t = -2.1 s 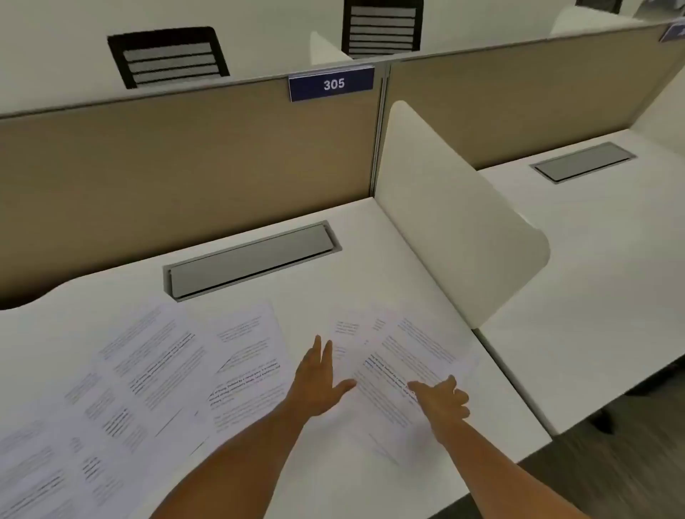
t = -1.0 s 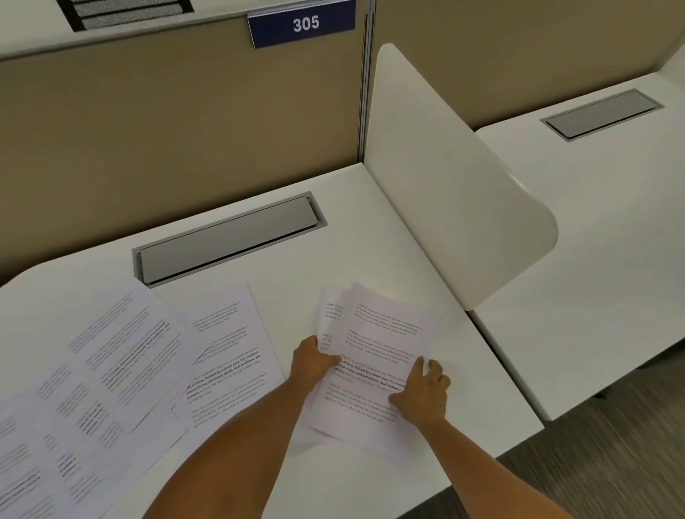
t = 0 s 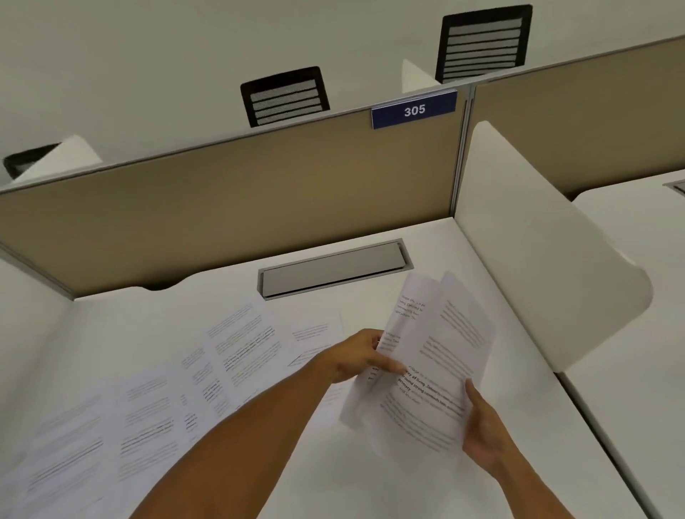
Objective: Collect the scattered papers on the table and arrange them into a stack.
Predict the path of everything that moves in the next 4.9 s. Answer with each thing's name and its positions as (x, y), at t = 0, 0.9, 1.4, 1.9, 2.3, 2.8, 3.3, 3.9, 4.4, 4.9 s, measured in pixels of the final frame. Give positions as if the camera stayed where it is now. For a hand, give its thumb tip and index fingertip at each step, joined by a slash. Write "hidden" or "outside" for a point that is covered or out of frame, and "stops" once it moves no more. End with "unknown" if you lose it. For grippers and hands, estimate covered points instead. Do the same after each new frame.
stack of printed papers: (423, 372) (346, 394) (288, 400) (248, 374) (242, 359) (240, 361) (233, 365) (236, 324) (295, 347) (308, 367)
left hand: (406, 368)/(411, 352) (306, 396)/(302, 377) (246, 402)/(232, 389) (216, 385)/(208, 380) (213, 372)/(202, 376) (210, 376)/(201, 380) (208, 371)/(197, 372) (205, 328)/(212, 316) (260, 345)/(256, 333) (272, 385)/(269, 373)
right hand: (459, 381)/(440, 376) (365, 393)/(372, 384) (306, 392)/(310, 372) (261, 365)/(258, 355) (257, 345)/(255, 345) (253, 344)/(265, 331) (246, 359)/(247, 349) (255, 308)/(263, 314) (310, 341)/(319, 338) (320, 359)/(321, 355)

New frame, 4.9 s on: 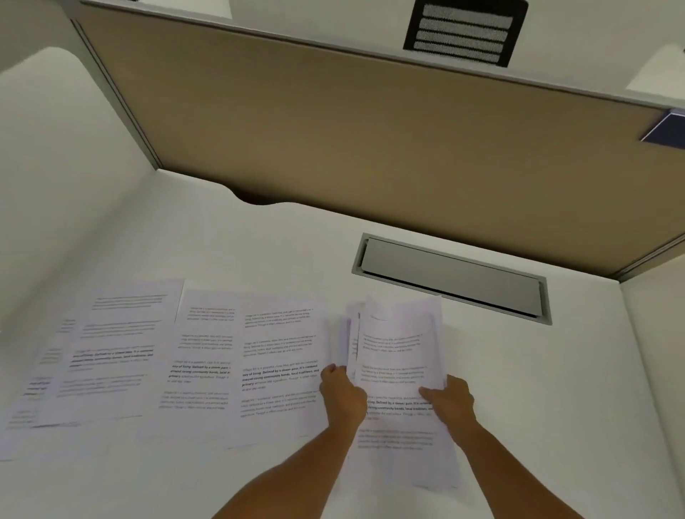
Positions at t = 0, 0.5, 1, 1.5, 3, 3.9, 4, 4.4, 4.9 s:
stack of printed papers: (398, 391) (400, 394) (403, 419) (345, 395) (284, 367) (247, 394) (236, 402) (213, 394) (205, 373)
left hand: (352, 391)/(349, 372) (356, 384)/(355, 368) (363, 405)/(350, 375) (307, 384)/(301, 369) (244, 358)/(238, 354) (199, 385)/(188, 372) (184, 395)/(176, 380) (162, 382)/(156, 371) (171, 351)/(171, 342)
right hand: (419, 392)/(421, 388) (420, 391)/(427, 381) (425, 415)/(419, 405) (373, 386)/(374, 371) (307, 358)/(318, 349) (272, 385)/(286, 369) (264, 392)/(279, 373) (246, 386)/(259, 371) (230, 366)/(238, 352)

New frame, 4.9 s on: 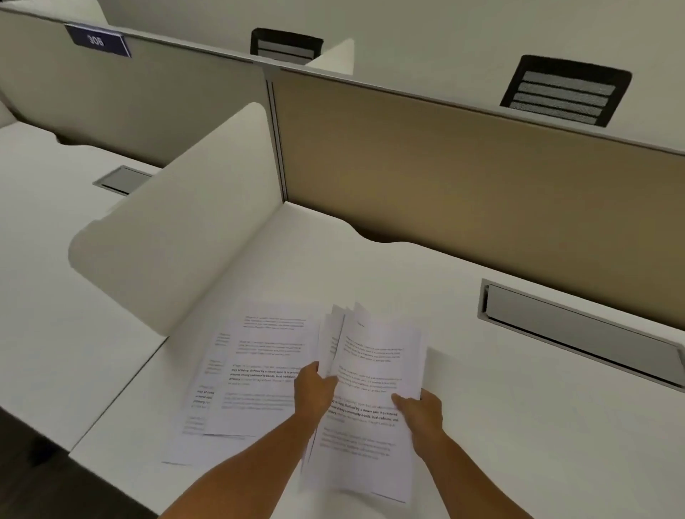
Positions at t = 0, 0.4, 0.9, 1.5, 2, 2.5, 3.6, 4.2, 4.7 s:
stack of printed papers: (366, 405) (369, 394) (370, 397) (365, 393) (301, 378) (274, 345) (250, 375) stops
left hand: (336, 378)/(329, 368) (333, 369)/(318, 356) (337, 372)/(331, 366) (332, 370)/(328, 359) (267, 361)/(264, 345) (235, 342)/(238, 329) (216, 363)/(207, 349) (220, 358)/(205, 357) (226, 363)/(197, 357)
right hand: (391, 401)/(395, 388) (395, 390)/(395, 389) (387, 398)/(409, 382) (384, 394)/(397, 382) (330, 366)/(332, 359) (298, 337)/(291, 326) (280, 371)/(273, 356) (280, 363)/(290, 359) (270, 365)/(288, 356)

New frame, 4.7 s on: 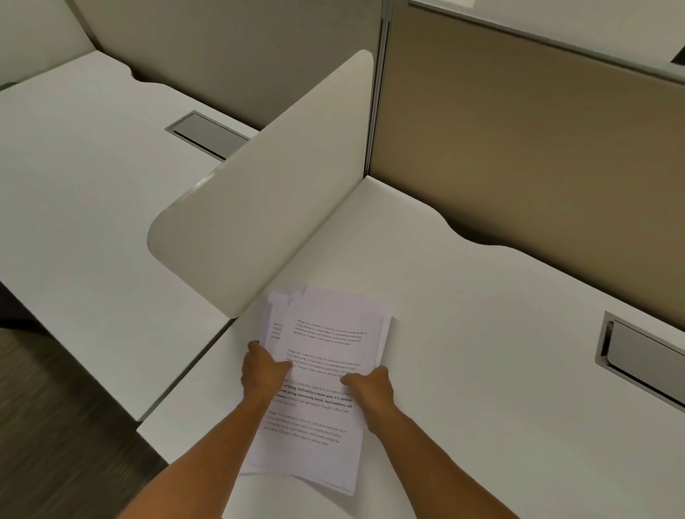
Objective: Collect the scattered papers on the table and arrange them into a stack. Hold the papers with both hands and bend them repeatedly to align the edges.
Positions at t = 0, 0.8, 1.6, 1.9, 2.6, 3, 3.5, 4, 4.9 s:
stack of printed papers: (319, 387) (313, 401) (421, 408) (555, 493) outside outside outside outside outside
left hand: (294, 364)/(263, 350) (289, 382)/(280, 363) (365, 421)/(355, 378) (494, 491)/(476, 441) outside outside outside outside outside
right hand: (344, 380)/(362, 371) (338, 403)/(350, 382) (457, 439)/(459, 402) outside/(609, 502) outside outside outside outside outside

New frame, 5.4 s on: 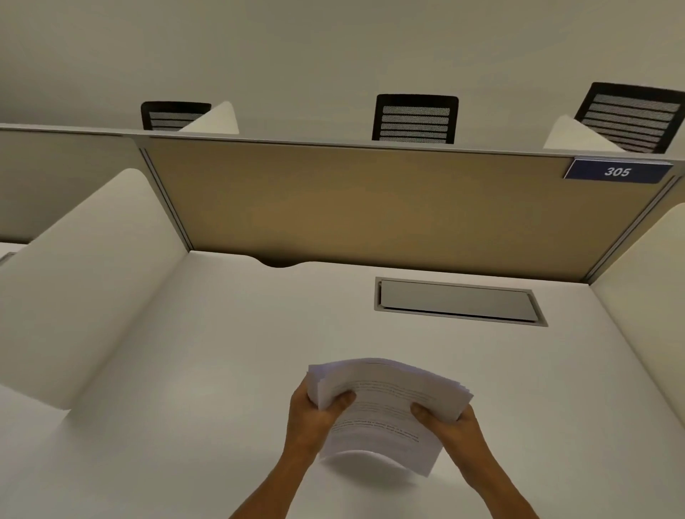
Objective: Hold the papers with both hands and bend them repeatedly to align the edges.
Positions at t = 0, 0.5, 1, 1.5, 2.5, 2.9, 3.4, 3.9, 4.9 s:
stack of printed papers: (383, 411) (379, 404) (379, 414) (380, 412) (368, 419) (359, 422) (364, 416) (364, 411) (365, 405)
left hand: (352, 393)/(340, 379) (344, 396)/(339, 395) (353, 406)/(350, 400) (351, 417)/(343, 406) (311, 399)/(316, 396) (295, 422)/(298, 413) (308, 415)/(308, 405) (310, 417)/(309, 405) (305, 398)/(298, 386)
right hand: (411, 409)/(414, 385) (410, 413)/(413, 390) (402, 410)/(403, 394) (401, 411)/(400, 396) (415, 412)/(409, 404) (412, 417)/(405, 413) (415, 419)/(412, 406) (409, 420)/(410, 409) (413, 411)/(409, 401)

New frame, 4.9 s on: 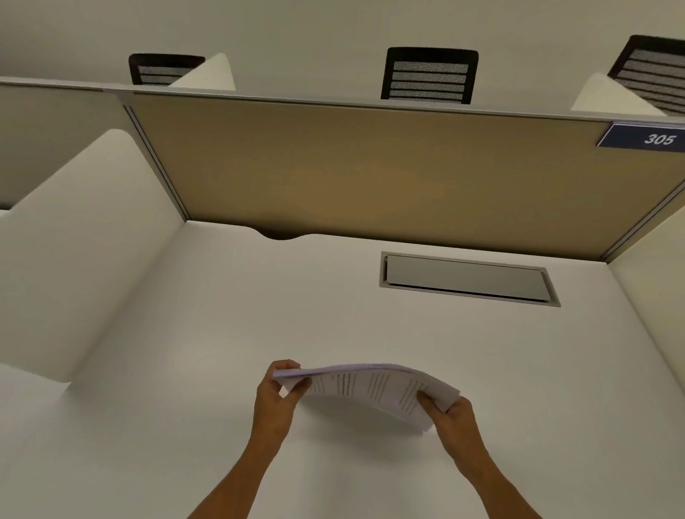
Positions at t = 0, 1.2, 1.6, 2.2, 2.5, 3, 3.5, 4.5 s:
stack of printed papers: (369, 390) (365, 388) (369, 386) (376, 375) (371, 376) (373, 385) (372, 401) (384, 391)
left hand: (307, 380)/(300, 369) (311, 367)/(297, 356) (312, 384)/(314, 371) (329, 392)/(332, 379) (322, 393)/(316, 381) (323, 406)/(317, 389) (314, 394)/(309, 385) (312, 390)/(287, 354)
right hand: (420, 395)/(416, 386) (417, 394)/(414, 385) (420, 398)/(415, 385) (415, 404)/(416, 394) (417, 405)/(417, 398) (417, 411)/(420, 395) (421, 405)/(418, 408) (435, 395)/(427, 390)

